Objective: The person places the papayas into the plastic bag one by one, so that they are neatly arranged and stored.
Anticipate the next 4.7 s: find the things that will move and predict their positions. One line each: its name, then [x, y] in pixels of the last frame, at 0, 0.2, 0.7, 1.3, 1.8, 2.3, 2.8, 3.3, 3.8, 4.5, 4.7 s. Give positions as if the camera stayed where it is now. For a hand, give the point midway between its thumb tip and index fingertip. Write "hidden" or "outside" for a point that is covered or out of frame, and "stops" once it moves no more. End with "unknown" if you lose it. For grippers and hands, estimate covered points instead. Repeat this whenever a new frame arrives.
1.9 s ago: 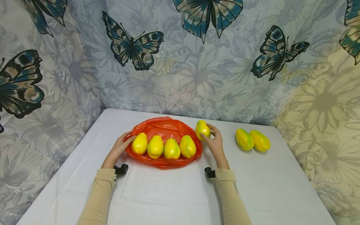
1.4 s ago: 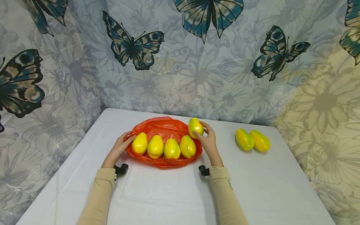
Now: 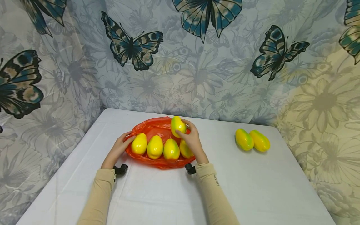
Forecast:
yellow papaya: [178, 126] [176, 126] [170, 126] [163, 127] [158, 128] [155, 128] [153, 128] [152, 128] stops
right hand: [183, 125] [181, 125] [175, 125] [168, 125] [163, 126] [159, 126] [157, 125] [157, 125] [157, 124] [156, 128] [156, 129]

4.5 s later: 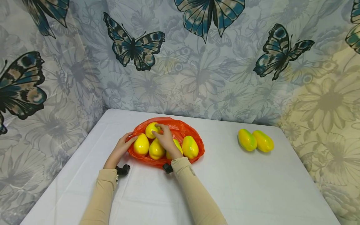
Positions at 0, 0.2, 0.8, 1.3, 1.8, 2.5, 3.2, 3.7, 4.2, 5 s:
right hand: [158, 128] [158, 129] [160, 127] [166, 125] [173, 123] [188, 123] [201, 124] [212, 124] [223, 124] [240, 124]

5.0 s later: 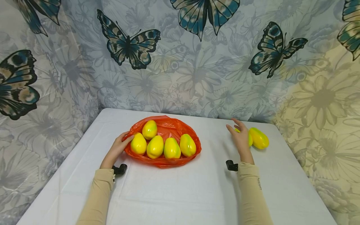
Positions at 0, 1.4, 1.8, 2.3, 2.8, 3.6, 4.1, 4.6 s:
yellow-green papaya: [244, 137] [240, 137] [235, 136] [229, 135] [226, 131] [218, 125] [206, 124] [196, 124]
right hand: [236, 122] [248, 130] [243, 132] [237, 132] [235, 129] [225, 124] [213, 122] [204, 122]

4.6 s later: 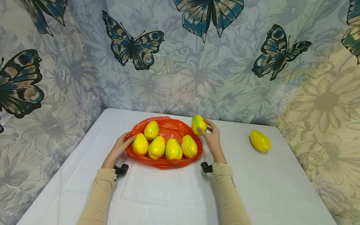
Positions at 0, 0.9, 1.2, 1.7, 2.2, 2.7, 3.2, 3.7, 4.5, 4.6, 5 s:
yellow-green papaya: [199, 125] [184, 126] [180, 126] [175, 126] [170, 127] [167, 127] [166, 128] stops
right hand: [206, 124] [191, 124] [186, 124] [180, 124] [175, 125] [172, 125] [171, 126] [171, 126] stops

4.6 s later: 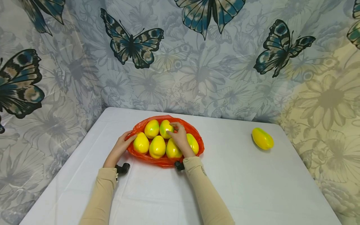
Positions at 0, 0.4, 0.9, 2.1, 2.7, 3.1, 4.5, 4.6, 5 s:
right hand: [173, 127] [173, 127] [175, 125] [196, 124] [209, 125] [218, 129] [259, 131] [263, 131] [272, 134]

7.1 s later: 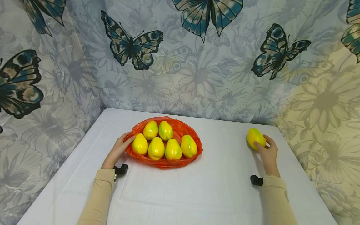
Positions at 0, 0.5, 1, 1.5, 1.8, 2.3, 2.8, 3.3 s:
yellow papaya: [256, 139] [247, 136] [234, 132] [222, 129] [215, 126] [205, 123] [196, 123] [189, 124]
right hand: [266, 138] [257, 135] [244, 131] [231, 128] [223, 126] [214, 123] [204, 123] [196, 123]

